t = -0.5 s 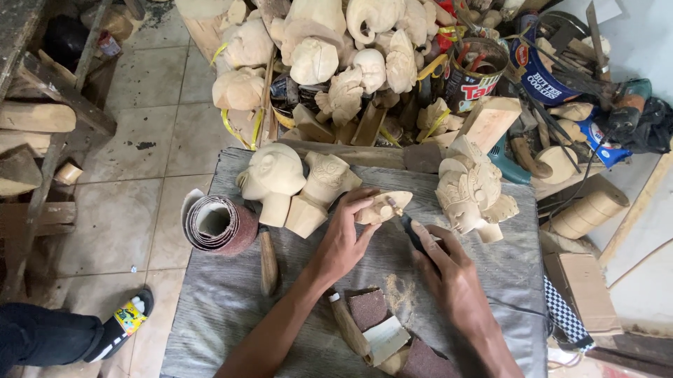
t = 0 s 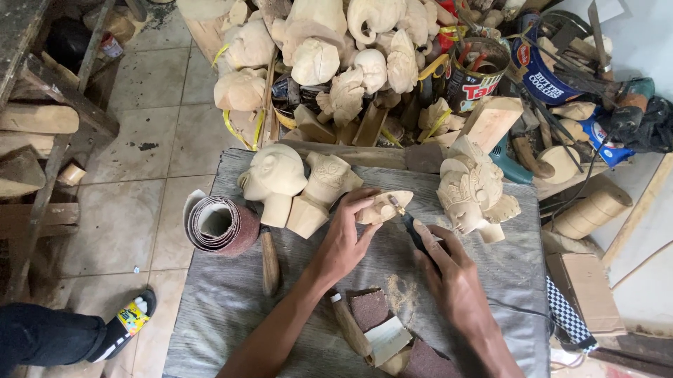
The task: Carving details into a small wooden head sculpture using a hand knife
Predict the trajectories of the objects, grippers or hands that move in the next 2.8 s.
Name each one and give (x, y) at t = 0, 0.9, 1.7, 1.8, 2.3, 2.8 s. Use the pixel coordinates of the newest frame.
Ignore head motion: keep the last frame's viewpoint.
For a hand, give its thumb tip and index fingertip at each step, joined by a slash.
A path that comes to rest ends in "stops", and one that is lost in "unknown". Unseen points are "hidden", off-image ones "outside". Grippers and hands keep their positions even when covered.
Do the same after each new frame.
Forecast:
right hand: (417, 255)/(416, 223) (416, 258)/(413, 227) (410, 264)/(406, 232) (413, 263)/(408, 230) (413, 263)/(408, 232) (422, 254)/(421, 222)

